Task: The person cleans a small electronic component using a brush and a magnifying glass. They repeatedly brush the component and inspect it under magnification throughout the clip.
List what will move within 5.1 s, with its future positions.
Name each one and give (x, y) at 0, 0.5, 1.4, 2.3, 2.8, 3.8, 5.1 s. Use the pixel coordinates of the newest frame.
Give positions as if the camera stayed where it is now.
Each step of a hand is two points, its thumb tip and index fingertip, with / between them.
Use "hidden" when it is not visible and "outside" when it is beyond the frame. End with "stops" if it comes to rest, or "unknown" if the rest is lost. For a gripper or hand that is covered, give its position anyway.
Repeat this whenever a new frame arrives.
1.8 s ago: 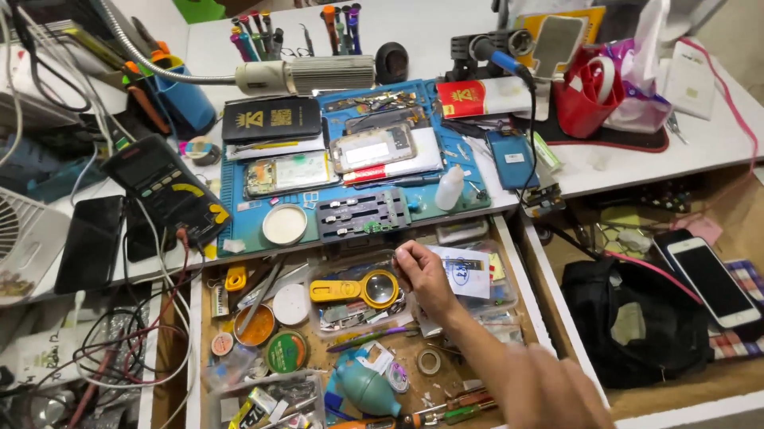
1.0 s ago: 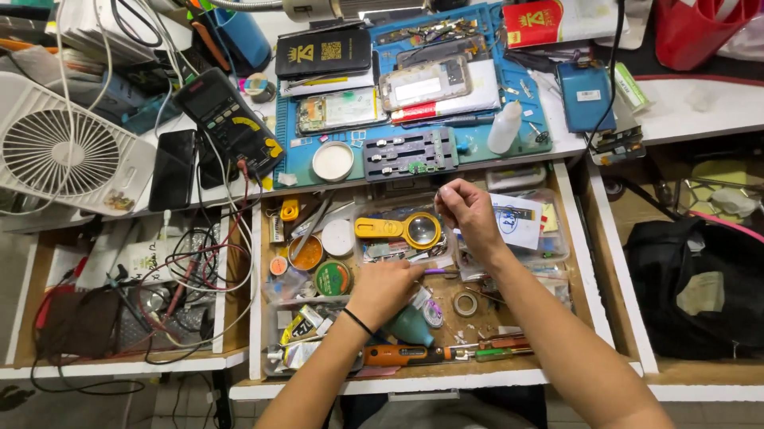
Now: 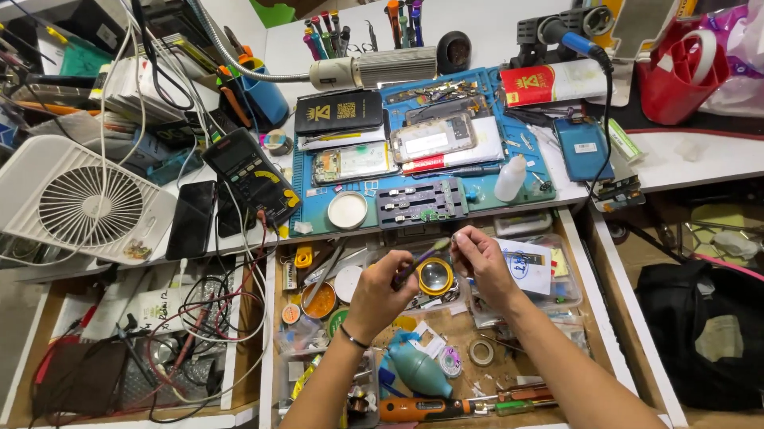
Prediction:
purple and green toothbrush: (413, 266) (418, 263) (415, 257) (408, 272) (398, 275) (409, 261) (395, 254)
tiny electronic component: (455, 237) (449, 248) (450, 246) (428, 265) (426, 266) (451, 242) (446, 247)
left hand: (414, 276)/(415, 264) (417, 272)/(429, 254) (412, 266)/(424, 248) (431, 272)/(430, 266) (431, 271)/(425, 266) (410, 267)/(417, 252) (398, 265)/(403, 251)
right hand: (458, 235)/(452, 247) (453, 246)/(447, 256) (452, 247)/(446, 259) (428, 267)/(430, 280) (428, 266)/(424, 269) (458, 237)/(451, 244) (452, 243)/(446, 253)

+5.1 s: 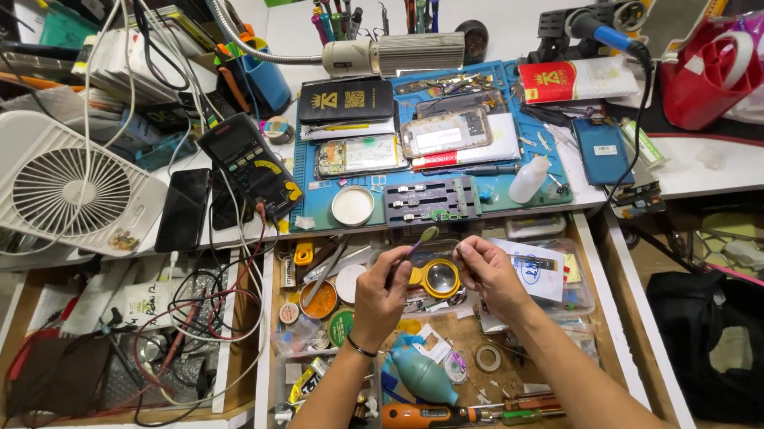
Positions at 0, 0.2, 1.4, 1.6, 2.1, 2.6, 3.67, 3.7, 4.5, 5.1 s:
purple and green toothbrush: (407, 255) (425, 279) (413, 264) (428, 269) (431, 273) (417, 263) hidden hidden hidden hidden
tiny electronic component: (457, 248) (441, 272) (445, 257) (461, 250) (453, 265) (447, 257) (432, 271) stops
left hand: (409, 266)/(414, 252) (446, 284)/(443, 267) (424, 271)/(422, 254) (430, 277)/(432, 261) (434, 279)/(440, 265) (419, 267)/(425, 259) (431, 280)/(432, 266) stops
right hand: (463, 244)/(456, 254) (438, 273)/(431, 282) (449, 258)/(442, 280) (461, 250)/(452, 273) (464, 264)/(451, 270) (453, 261)/(449, 274) (436, 273)/(421, 277) (435, 274)/(420, 277) (435, 274)/(428, 287) (437, 270)/(429, 287)

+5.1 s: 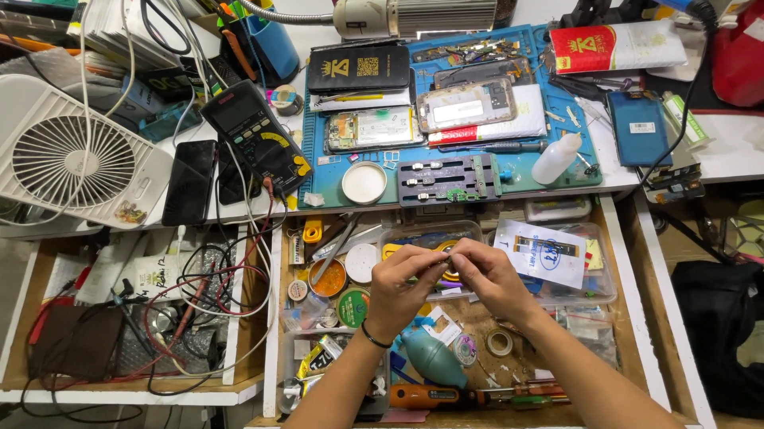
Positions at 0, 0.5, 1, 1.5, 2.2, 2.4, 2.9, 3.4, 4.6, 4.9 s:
tiny electronic component: (449, 254) (448, 258) (450, 257) (444, 268) (442, 268) (441, 265) (440, 263) (447, 252) (451, 271) (448, 266)
left hand: (447, 264)/(449, 253) (446, 263)/(446, 256) (446, 263)/(450, 256) (444, 273)/(446, 268) (443, 274)/(445, 270) (445, 274)/(445, 270) (445, 266)/(443, 266) (440, 261)/(444, 245) (450, 275)/(449, 267) (447, 268)/(447, 260)
right hand: (453, 254)/(444, 272) (451, 260)/(441, 259) (457, 257)/(450, 262) (447, 265)/(445, 273) (447, 268)/(445, 276) (445, 268)/(445, 274) (447, 266)/(446, 271) (453, 257)/(448, 264) (457, 267)/(452, 275) (453, 266)/(448, 271)

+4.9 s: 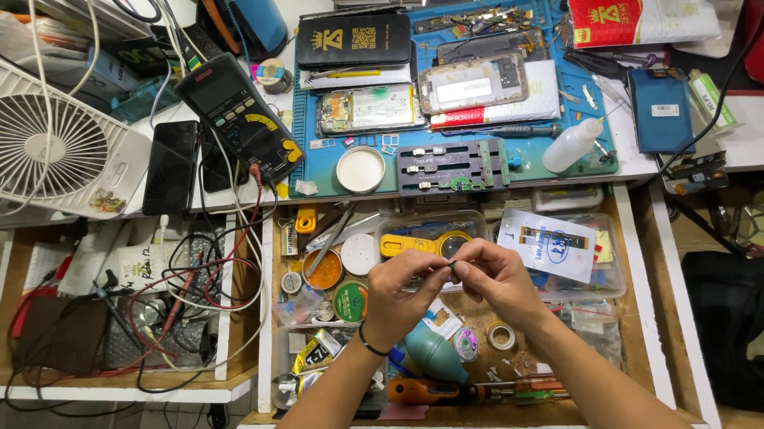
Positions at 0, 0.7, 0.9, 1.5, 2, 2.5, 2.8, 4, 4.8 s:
purple and green toothbrush: hidden (439, 275) (426, 251) (432, 246) (430, 242) (430, 246) (436, 251) stops
tiny electronic component: (451, 265) (498, 211) (502, 208) (482, 226) (479, 232) (490, 228) (482, 234) (477, 243) (477, 241)
left hand: (450, 268)/(451, 260) (429, 276)/(432, 269) (420, 260)/(420, 252) (426, 256)/(435, 246) (419, 254)/(432, 247) (418, 258)/(428, 249) (425, 261)/(438, 253) stops
right hand: (456, 263)/(450, 268) (507, 209)/(498, 211) (508, 207)/(501, 207) (488, 226)/(481, 226) (485, 233)/(479, 230) (496, 228)/(489, 228) (486, 236)/(479, 236) (475, 248)/(467, 248) (477, 245)/(469, 248)

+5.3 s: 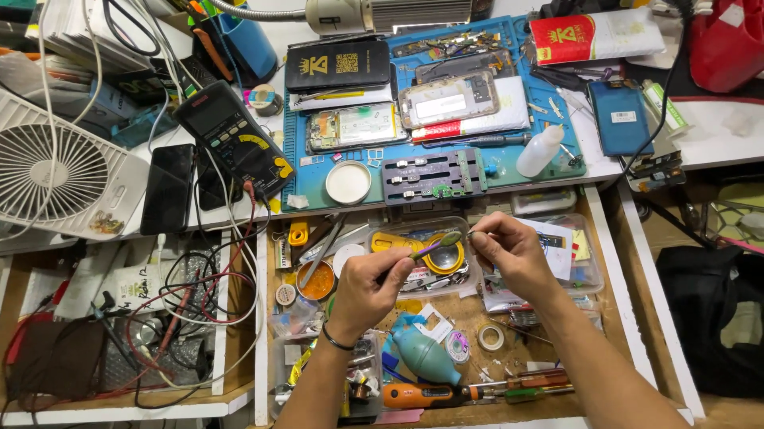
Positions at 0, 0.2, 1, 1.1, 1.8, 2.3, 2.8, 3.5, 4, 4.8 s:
purple and green toothbrush: (420, 253) (421, 252) (429, 279) stops
tiny electronic component: (470, 234) (460, 243) (455, 270) (450, 273) (441, 278) (439, 278) (441, 275) (442, 293) (440, 288) (455, 281)
left hand: (410, 260)/(424, 253) (413, 258)/(424, 256) (437, 276)/(436, 253) (439, 281)/(436, 261) (435, 280)/(443, 277) (437, 277)/(437, 271) (437, 279)/(442, 274) (442, 293)/(444, 289) (439, 280)/(439, 285) (403, 246)/(408, 257)
right hand: (475, 236)/(469, 238) (462, 248)/(456, 250) (460, 269)/(456, 271) (455, 273)/(452, 276) (443, 279)/(438, 279) (442, 279)/(439, 281) (445, 277)/(442, 284) (444, 294)/(447, 304) (442, 293)/(443, 300) (457, 281)/(454, 283)

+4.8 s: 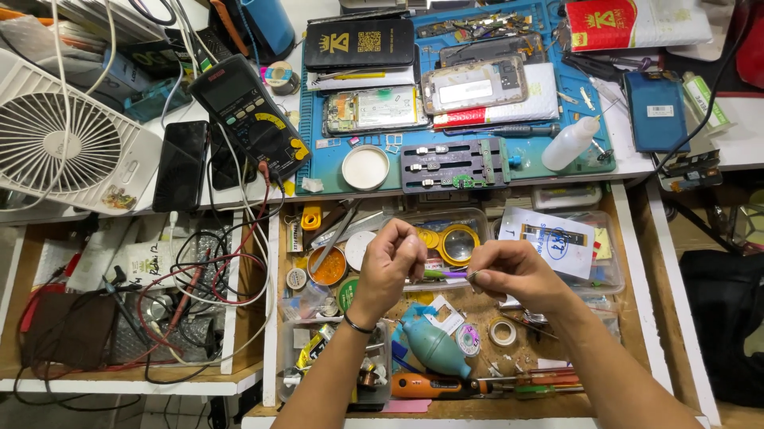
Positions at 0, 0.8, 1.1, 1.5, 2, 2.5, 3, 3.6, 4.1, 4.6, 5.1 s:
purple and green toothbrush: (439, 274) (439, 274) (439, 274) (439, 274) (439, 274) (439, 274) (439, 274) (462, 243) (485, 266) (495, 266) (475, 265)
tiny electronic component: (470, 276) (488, 236) (458, 259) (458, 268) (458, 272) (471, 249) (513, 211) (466, 242) (480, 219) (468, 227) (444, 253)
translucent white squeeze bottle: (569, 144) (569, 144) (569, 144) (569, 144) (569, 144) (569, 144) (569, 144) (569, 144) (571, 142) (505, 180) (393, 280)
left hand: (418, 237)/(422, 249) (451, 263)/(458, 241) (455, 268)/(461, 249) (459, 270)/(460, 262) (457, 273)/(457, 263) (454, 262)/(456, 255) (426, 278)/(427, 271) (461, 258)/(459, 236) (599, 167)/(577, 86) (538, 202)/(535, 143) (421, 309)/(404, 281)
right hand: (473, 277)/(469, 278) (494, 238)/(491, 237) (463, 261)/(458, 261) (461, 268)/(453, 268) (462, 273)/(454, 274) (478, 240)/(470, 246) (523, 202)/(515, 205) (472, 239)/(466, 248) (471, 222)/(468, 225) (471, 223)/(467, 226) (450, 254)/(443, 256)

